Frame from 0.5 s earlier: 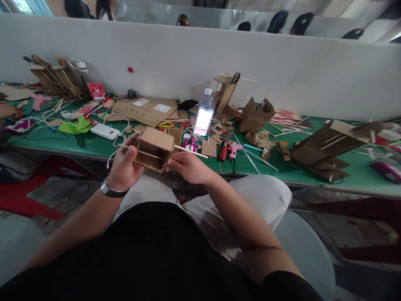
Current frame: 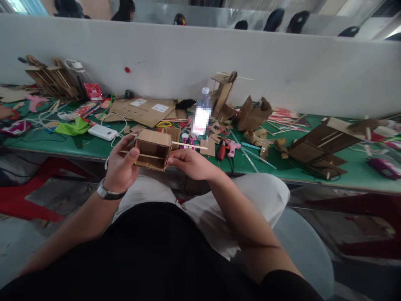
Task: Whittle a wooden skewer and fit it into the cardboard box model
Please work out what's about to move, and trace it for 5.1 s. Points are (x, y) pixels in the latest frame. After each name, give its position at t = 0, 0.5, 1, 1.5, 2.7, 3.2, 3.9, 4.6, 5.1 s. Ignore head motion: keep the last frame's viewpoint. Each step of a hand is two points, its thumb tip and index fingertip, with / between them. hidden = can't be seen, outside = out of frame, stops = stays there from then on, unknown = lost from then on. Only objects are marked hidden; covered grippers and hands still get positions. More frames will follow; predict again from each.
small open cardboard box model: (152, 150) (151, 149) (140, 146) (140, 145) (166, 146) (171, 146) (161, 152) (161, 157) (161, 160)
wooden skewer: (188, 145) (188, 143) (179, 140) (179, 138) (191, 122) (186, 120) (186, 130) (180, 142) (166, 152)
wooden skewer: (154, 157) (156, 157) (163, 157) (165, 155) (194, 141) (192, 144) (190, 149) (178, 162) (171, 170)
left hand: (137, 149)/(140, 134) (135, 146)/(138, 134) (121, 145)/(128, 133) (115, 141)/(134, 135) (156, 163)/(146, 141) (166, 164)/(152, 148) (141, 151)/(143, 150) unknown
right hand: (167, 159)/(166, 169) (171, 159)/(167, 168) (174, 158)/(172, 166) (176, 158)/(175, 165) (190, 143)/(195, 134) (187, 135)/(179, 133) (178, 141)/(175, 141) (180, 144)/(181, 145) (176, 153)/(174, 155)

